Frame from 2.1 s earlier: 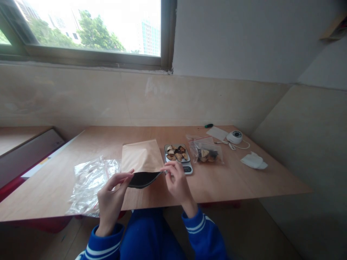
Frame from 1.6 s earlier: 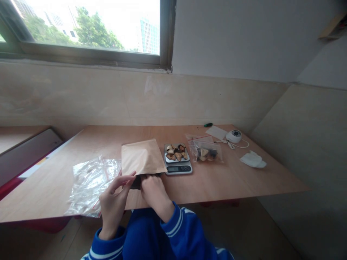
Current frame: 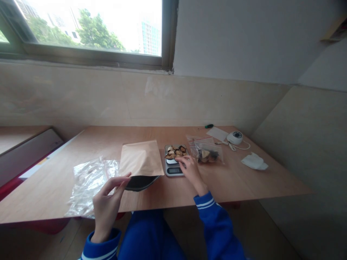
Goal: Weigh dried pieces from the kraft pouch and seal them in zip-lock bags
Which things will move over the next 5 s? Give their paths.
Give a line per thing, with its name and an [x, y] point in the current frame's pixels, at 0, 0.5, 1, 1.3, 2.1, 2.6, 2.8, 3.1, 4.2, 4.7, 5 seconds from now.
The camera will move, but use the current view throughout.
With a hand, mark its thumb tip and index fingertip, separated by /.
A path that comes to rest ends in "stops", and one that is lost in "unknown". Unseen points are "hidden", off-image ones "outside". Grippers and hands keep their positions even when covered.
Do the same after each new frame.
clear zip-lock bag: [92, 184] [92, 184] [92, 184] [92, 184] [94, 181] [95, 183] [98, 184] [121, 170] [147, 187] [143, 174] [147, 177]
dark dried piece: hidden hidden hidden hidden [188, 157] [212, 173] stops
left hand: [130, 181]/[128, 181] [130, 183]/[128, 183] [134, 184]/[132, 183] [130, 178]/[130, 179] [108, 181]/[103, 179] [107, 179]/[101, 178] [102, 180]/[96, 177] [133, 191]/[128, 179] [145, 195]/[139, 180] [136, 189]/[136, 179] [140, 182]/[138, 175]
right hand: [181, 162]/[176, 159] [201, 173]/[196, 172] [199, 175]/[193, 175] [197, 173]/[192, 171] [193, 159]/[190, 158] [216, 172]/[214, 170] [218, 169]/[216, 165] [189, 176]/[183, 172] [150, 189]/[148, 186] [175, 164]/[172, 162] [177, 158]/[175, 152]

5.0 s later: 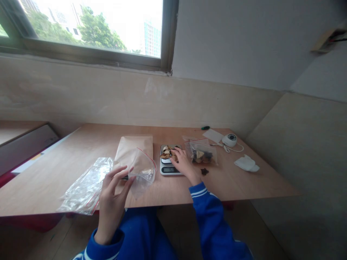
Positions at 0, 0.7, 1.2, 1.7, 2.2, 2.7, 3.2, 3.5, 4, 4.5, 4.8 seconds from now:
clear zip-lock bag: [139, 173] [144, 179] [150, 180] [150, 185] [148, 185] [145, 184] [145, 185] [146, 184] [148, 184] [153, 184] [150, 183]
small handful of dried pieces: [173, 156] [176, 155] [171, 153] [153, 167] [147, 185] [144, 185] [144, 186] [146, 186] [148, 184] [152, 180] [150, 182]
large handful of dried pieces: [168, 150] [168, 150] [168, 150] [168, 150] [169, 151] [169, 152] [170, 153] [171, 153] [178, 146] [159, 162] [156, 166]
left hand: [133, 179]/[131, 172] [140, 181]/[137, 179] [145, 182]/[141, 179] [145, 185]/[141, 182] [142, 185]/[138, 185] [140, 185]/[136, 184] [139, 184]/[136, 184] [140, 185]/[137, 184] [143, 183]/[140, 181] [148, 177]/[145, 174] [146, 178]/[142, 176]
right hand: [172, 158]/[170, 151] [175, 157]/[173, 154] [167, 155]/[167, 150] [147, 171]/[149, 162] [160, 154]/[160, 153] [164, 156]/[166, 148] [166, 157]/[169, 149] [167, 156]/[167, 151] [176, 142]/[176, 139] [162, 151]/[154, 150] [153, 160]/[148, 158]

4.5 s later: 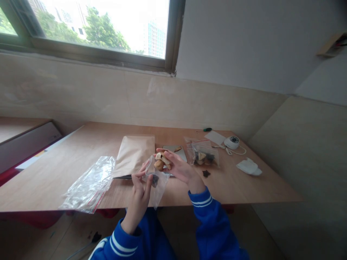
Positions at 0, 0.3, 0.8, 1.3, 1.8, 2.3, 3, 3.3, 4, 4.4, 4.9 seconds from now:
clear zip-lock bag: [156, 184] [153, 183] [149, 182] [150, 185] [148, 185] [154, 183] [165, 185] [161, 187] [165, 184] stops
large handful of dried pieces: [162, 162] [159, 167] [147, 173] [148, 175] [146, 178] [151, 186] [163, 194] [159, 198] [166, 188] stops
left hand: [151, 177]/[147, 174] [148, 178]/[145, 176] [143, 179]/[139, 179] [143, 181]/[140, 179] [142, 180]/[138, 180] [150, 190]/[142, 187] [156, 185]/[157, 177] [156, 184]/[157, 181] [151, 173]/[153, 174] stops
right hand: [165, 152]/[158, 150] [157, 161]/[151, 158] [173, 152]/[168, 148] [176, 154]/[176, 154] [166, 164]/[160, 161] [160, 183]/[162, 166] [172, 181]/[169, 175] [173, 179]/[168, 175] [183, 174]/[179, 173] stops

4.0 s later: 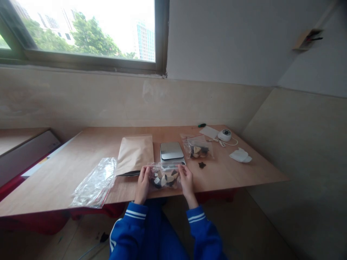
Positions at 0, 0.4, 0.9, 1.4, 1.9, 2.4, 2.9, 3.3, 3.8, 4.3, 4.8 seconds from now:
large handful of dried pieces: [165, 178] [164, 180] [165, 181] [165, 181] [165, 181] [165, 183] [165, 183] stops
left hand: [151, 168]/[153, 169] [150, 169]/[152, 170] [150, 169]/[153, 170] [150, 169]/[152, 171] [151, 170]/[153, 170] [152, 171]/[152, 170] [152, 171]/[152, 170] [152, 171]/[152, 172] [153, 172]/[154, 172] [155, 173]/[155, 174] [156, 173]/[156, 173]

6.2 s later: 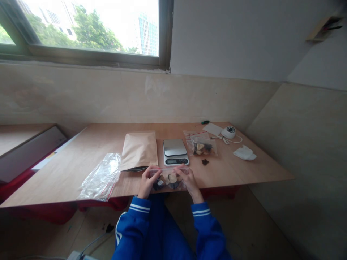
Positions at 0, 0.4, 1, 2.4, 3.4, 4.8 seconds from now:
clear zip-lock bag: [168, 179] [167, 179] [166, 179] [165, 180] [164, 181] [201, 147]
large handful of dried pieces: [168, 181] [168, 180] [167, 180] [165, 181] [164, 184] [202, 151]
left hand: [161, 171]/[160, 172] [160, 170]/[159, 170] [162, 171]/[161, 172] [161, 169]/[163, 170] [143, 165]/[158, 165] [148, 164]/[160, 170]
right hand: [176, 169]/[175, 170] [174, 169]/[171, 168] [170, 169]/[168, 170] [170, 166]/[167, 170] [173, 175]/[172, 170] [201, 162]/[199, 161]

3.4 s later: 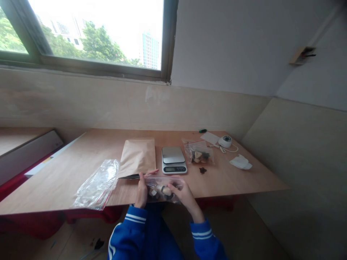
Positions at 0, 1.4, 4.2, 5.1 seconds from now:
kraft paper pouch: [138, 157] [138, 157] [145, 161] [146, 161]
clear zip-lock bag: [163, 189] [199, 155] stops
dark dried piece: [203, 170] [200, 170] [177, 156] [177, 156]
large handful of dried pieces: [163, 191] [200, 159] stops
left hand: [142, 172]/[157, 172] [147, 171]/[159, 178] [143, 173]/[142, 168] [145, 172]/[145, 169]
right hand: [172, 183]/[171, 177] [199, 171]/[197, 169] [145, 175]/[142, 176] [151, 182]/[142, 178]

